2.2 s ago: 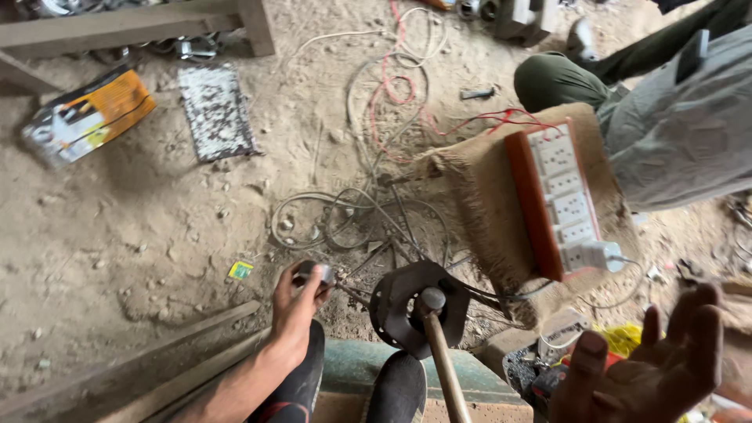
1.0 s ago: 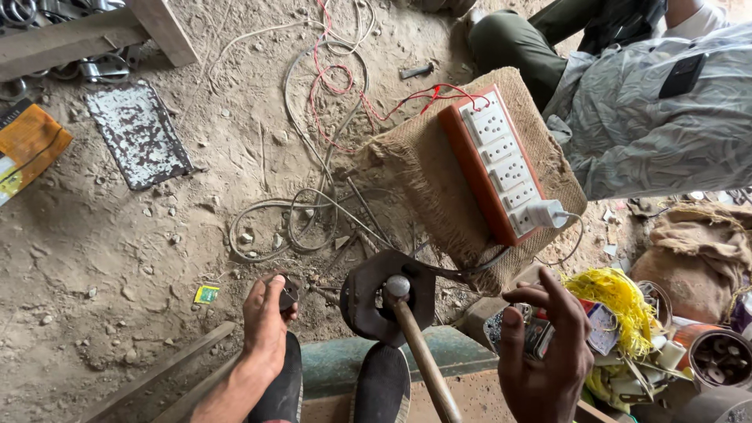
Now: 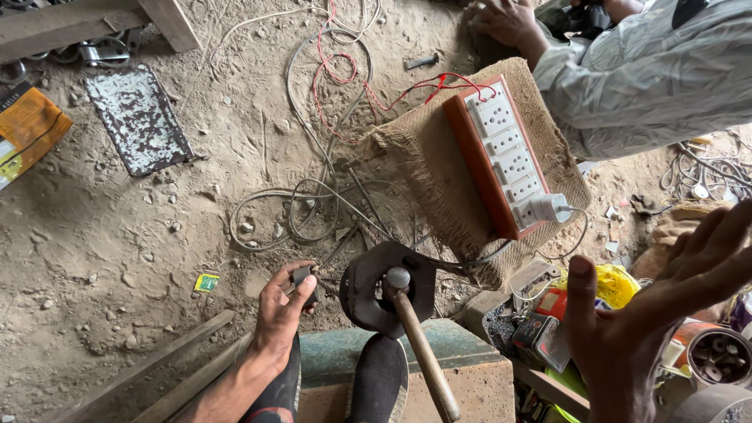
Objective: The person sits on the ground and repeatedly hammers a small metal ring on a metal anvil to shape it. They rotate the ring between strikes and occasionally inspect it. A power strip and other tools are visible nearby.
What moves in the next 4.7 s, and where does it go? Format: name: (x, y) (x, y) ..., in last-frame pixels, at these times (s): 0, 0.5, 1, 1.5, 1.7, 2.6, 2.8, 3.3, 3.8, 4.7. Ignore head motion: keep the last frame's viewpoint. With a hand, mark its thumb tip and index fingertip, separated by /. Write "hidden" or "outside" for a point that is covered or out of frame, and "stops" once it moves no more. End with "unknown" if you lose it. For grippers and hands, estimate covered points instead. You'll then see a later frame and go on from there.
small metal ring: (305, 283) (307, 274) (322, 278) (324, 280) (323, 284) (328, 280) (327, 282) (327, 283) (323, 276) (361, 253)
left hand: (314, 283)/(314, 272) (322, 286)/(316, 263) (334, 295)/(331, 268) (336, 295)/(331, 268) (337, 288)/(333, 260) (342, 302)/(334, 268) (341, 301)/(332, 267) (340, 300)/(331, 267) (336, 295)/(327, 262) (376, 276)/(363, 238)
right hand: (581, 259)/(743, 274) (478, 296)/(481, 265) (375, 334)/(394, 277) (378, 330)/(393, 273) (377, 328)/(393, 268) (429, 308)/(493, 253) (481, 290)/(483, 247) (381, 341)/(405, 278) (380, 337)/(409, 277) (411, 336)/(414, 285)

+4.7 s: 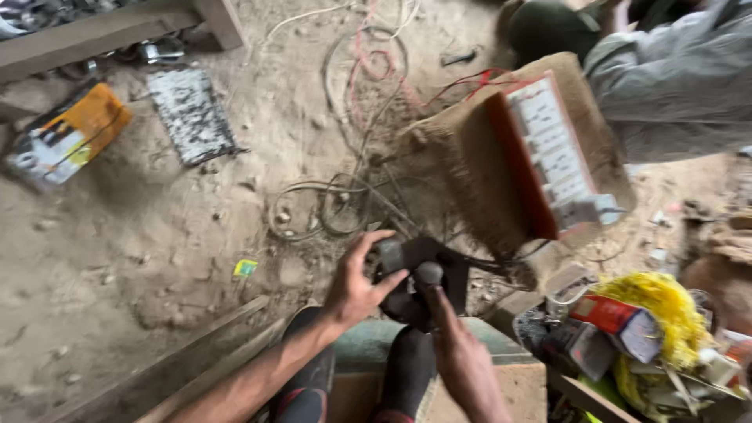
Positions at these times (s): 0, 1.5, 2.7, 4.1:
small metal ring: (389, 253) (400, 264) (368, 268) (403, 265)
wooden-handled ball-peen hammer: (438, 302) (464, 299) (449, 312) (456, 302)
left hand: (403, 275)/(391, 237) (410, 288)/(403, 246) (376, 296)/(375, 247) (409, 287)/(406, 247)
right hand: (436, 338)/(440, 287) (449, 333)/(473, 295) (425, 347)/(448, 298) (453, 335)/(476, 306)

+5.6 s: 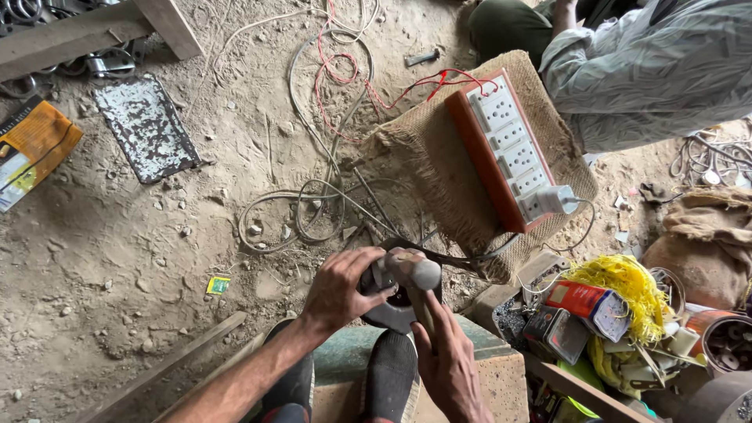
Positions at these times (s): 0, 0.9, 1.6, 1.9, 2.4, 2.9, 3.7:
wooden-handled ball-peen hammer: (421, 300) (419, 314) stops
right hand: (414, 326)/(429, 287) (412, 333)/(420, 297) (410, 337)/(421, 300) stops

